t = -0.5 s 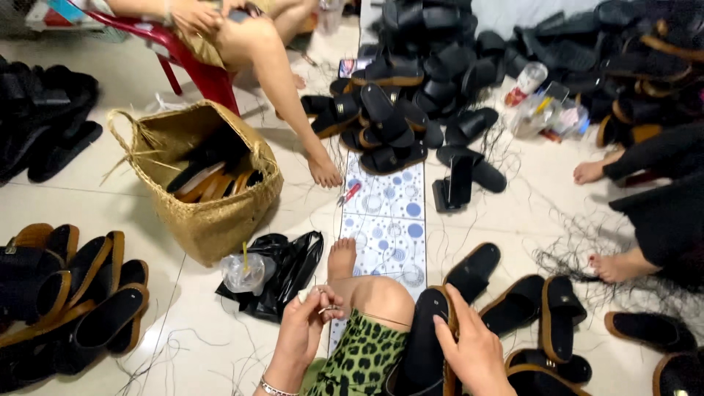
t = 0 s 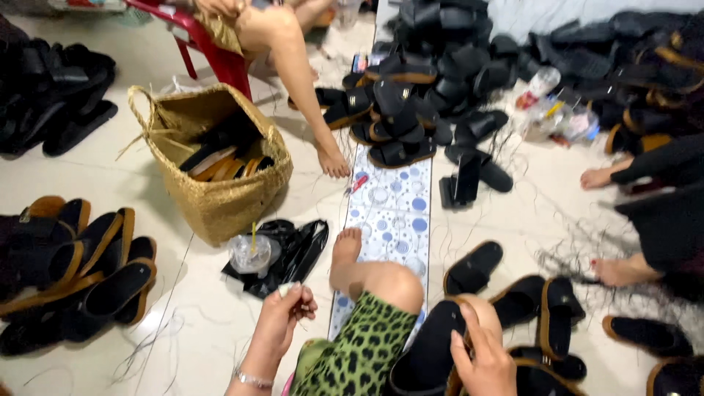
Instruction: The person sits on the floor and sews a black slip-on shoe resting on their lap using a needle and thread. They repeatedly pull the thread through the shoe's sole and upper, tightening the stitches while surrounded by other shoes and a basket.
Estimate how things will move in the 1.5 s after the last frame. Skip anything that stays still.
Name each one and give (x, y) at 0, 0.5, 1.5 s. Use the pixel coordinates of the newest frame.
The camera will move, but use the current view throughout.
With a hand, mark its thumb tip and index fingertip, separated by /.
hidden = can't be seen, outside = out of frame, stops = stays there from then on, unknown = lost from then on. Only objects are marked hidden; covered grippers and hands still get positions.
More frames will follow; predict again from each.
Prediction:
black slip-on shoe with tan sole: (430, 352) (437, 367) (438, 362)
sewing needle with thread: (299, 303) (344, 314) (422, 358)
left hand: (300, 288)/(305, 302) (354, 317)/(345, 322) (432, 367)/(408, 367)
right hand: (458, 338)/(461, 310) (456, 352)/(464, 323) (453, 348)/(455, 316)

